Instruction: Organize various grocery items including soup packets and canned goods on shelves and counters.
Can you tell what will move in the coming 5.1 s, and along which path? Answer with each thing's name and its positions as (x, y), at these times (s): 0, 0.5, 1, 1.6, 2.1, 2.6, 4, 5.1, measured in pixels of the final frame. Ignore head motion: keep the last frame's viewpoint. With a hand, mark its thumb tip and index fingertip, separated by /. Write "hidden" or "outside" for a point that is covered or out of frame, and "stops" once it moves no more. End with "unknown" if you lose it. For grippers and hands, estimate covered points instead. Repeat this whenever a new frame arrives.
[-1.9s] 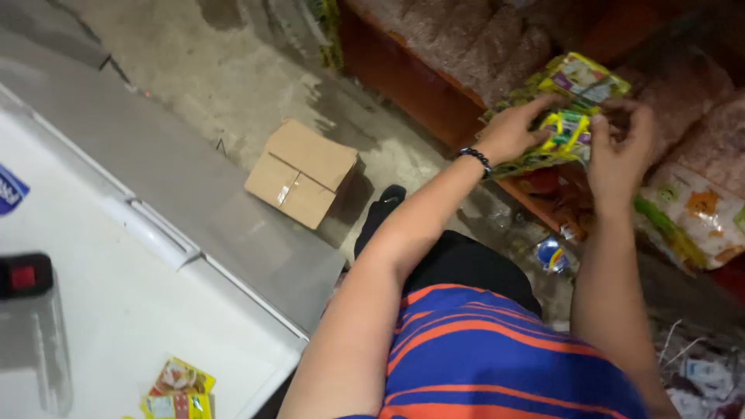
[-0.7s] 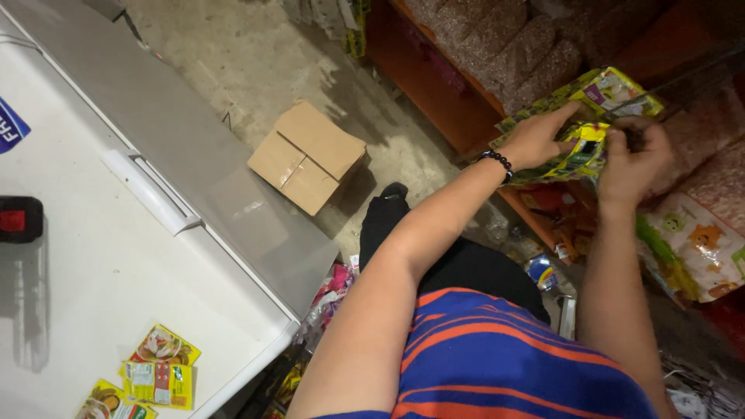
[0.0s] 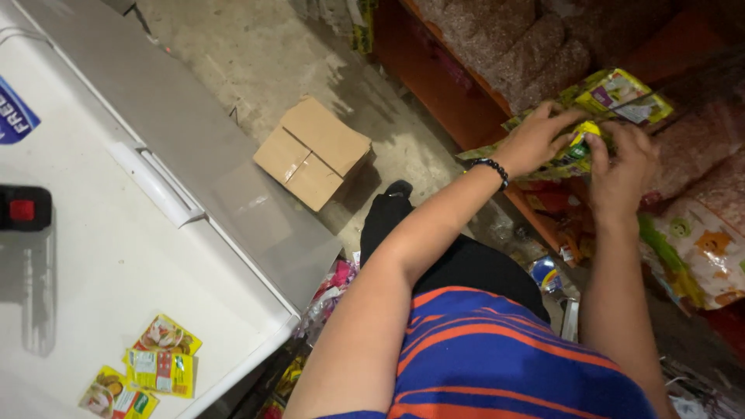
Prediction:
yellow Knorr soup packet: (161, 372) (161, 372) (161, 372) (152, 375) (240, 295) (240, 276) (322, 256) (382, 141)
yellow Knorr soup packet: (168, 338) (168, 338) (168, 338) (168, 338) (168, 338) (175, 347) (300, 248) (403, 139)
yellow Knorr soup packet: (118, 397) (118, 397) (118, 397) (118, 397) (118, 397) (118, 397) (279, 246) (435, 143)
long strip of yellow seasoning sachets: (575, 147) (572, 161) stops
left hand: (572, 138)/(586, 111) (420, 222)/(415, 197) (262, 315)/(244, 299) (161, 403)/(146, 407) (163, 398)/(135, 407) (163, 370)/(151, 384) (288, 254)/(274, 248) (396, 147)/(392, 133)
right hand: (593, 141)/(604, 128) (448, 206)/(447, 200) (310, 261)/(314, 253) (218, 353)/(216, 345) (221, 319)/(202, 321) (224, 309)/(220, 307) (325, 257)/(318, 239) (441, 148)/(438, 142)

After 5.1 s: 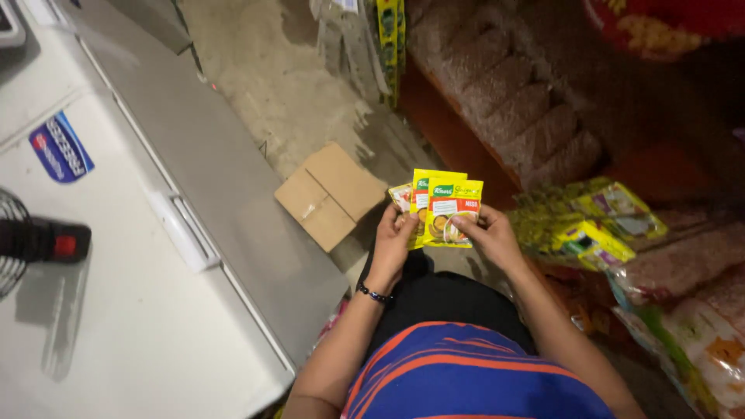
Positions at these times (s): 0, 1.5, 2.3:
yellow Knorr soup packet: (403, 200) (342, 21) outside
yellow Knorr soup packet: (423, 204) (358, 13) outside
yellow Knorr soup packet: (452, 213) outside outside
left hand: (415, 214)/(413, 200) (365, 42)/(361, 22) outside
right hand: (457, 220)/(454, 212) (415, 38)/(421, 18) outside

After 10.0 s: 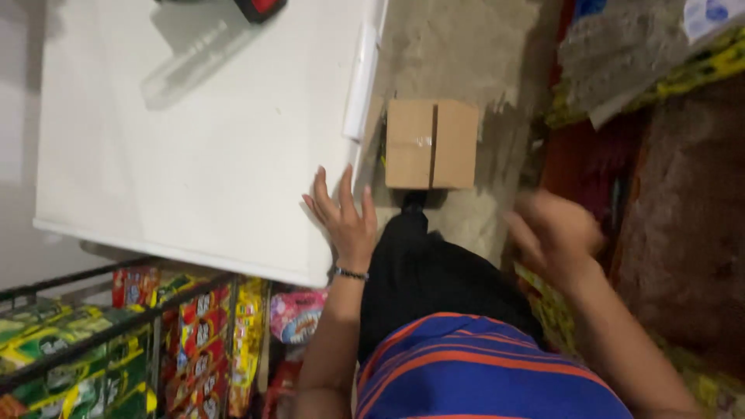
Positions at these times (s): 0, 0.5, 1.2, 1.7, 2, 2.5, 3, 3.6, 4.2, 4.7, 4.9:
long strip of yellow seasoning sachets: hidden (656, 408) (656, 408) (656, 408) (656, 408) (656, 408) (656, 408) (656, 408) (651, 409) outside outside
left hand: (365, 191)/(346, 170) (363, 193)/(341, 175) (366, 194)/(338, 177) (481, 204)/(483, 176) (483, 201)/(497, 177) (506, 231)/(505, 216) (503, 233)/(502, 217) (628, 346)/(634, 342) (689, 405)/(708, 406) (667, 393)/(695, 407) (665, 395)/(682, 401)
right hand: (526, 240)/(528, 223) (507, 296)/(510, 288) (496, 290)/(499, 283) (496, 312)/(501, 313) (482, 324)/(484, 325) (449, 332)/(447, 331) (410, 344)/(411, 347) (563, 384)/(567, 388) (602, 400)/(596, 396) outside outside

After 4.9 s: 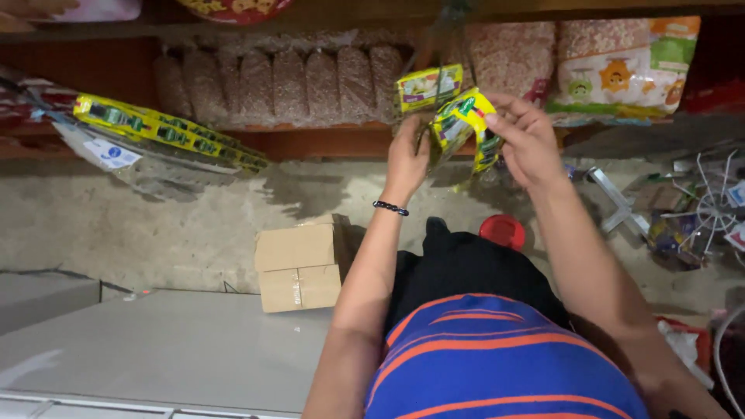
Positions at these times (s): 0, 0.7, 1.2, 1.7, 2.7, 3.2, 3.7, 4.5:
long strip of yellow seasoning sachets: (462, 119) (461, 122) (463, 129) (451, 130) (434, 134) (436, 134) (433, 133) (449, 130)
left hand: (425, 132)/(426, 118) (420, 129)/(420, 116) (413, 126)/(419, 106) (415, 128)/(414, 117) (410, 121)/(410, 114) (419, 118)/(407, 106) (425, 116)/(414, 97) (427, 138)/(408, 117)
right hand: (489, 120)/(483, 97) (493, 105)/(493, 87) (500, 126)/(498, 112) (461, 157)/(459, 159) (439, 181)/(447, 171) (433, 195)/(446, 180) (432, 196)/(440, 190) (442, 178)/(445, 167)

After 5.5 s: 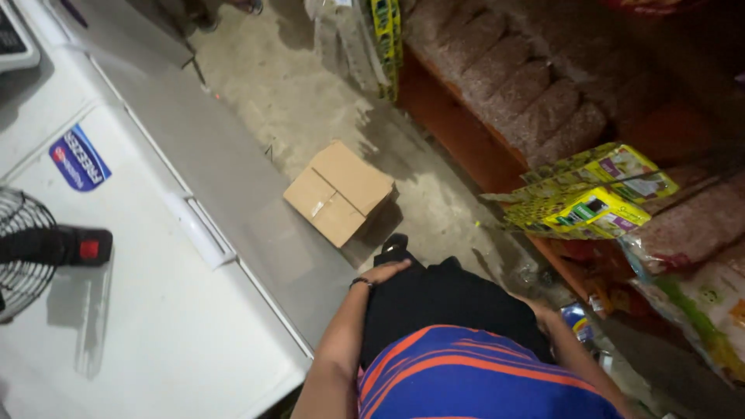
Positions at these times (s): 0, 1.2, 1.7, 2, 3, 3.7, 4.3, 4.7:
long strip of yellow seasoning sachets: (591, 214) (591, 214) (591, 214) (585, 204) (569, 206) (604, 206) (612, 204) (613, 203)
left hand: (413, 264)/(408, 255) (363, 269)/(386, 272) (388, 275)/(380, 271) (370, 270)/(363, 273) (430, 229)/(429, 214) (576, 188)/(583, 165) (582, 197)/(584, 165) (582, 194)/(575, 170)
right hand: (507, 292)/(498, 294) (534, 330)/(518, 334) (544, 249)/(548, 248) (540, 219)/(543, 228) (504, 238)/(500, 241) (595, 241)/(594, 227) (625, 217)/(619, 209) (607, 209)/(600, 206)

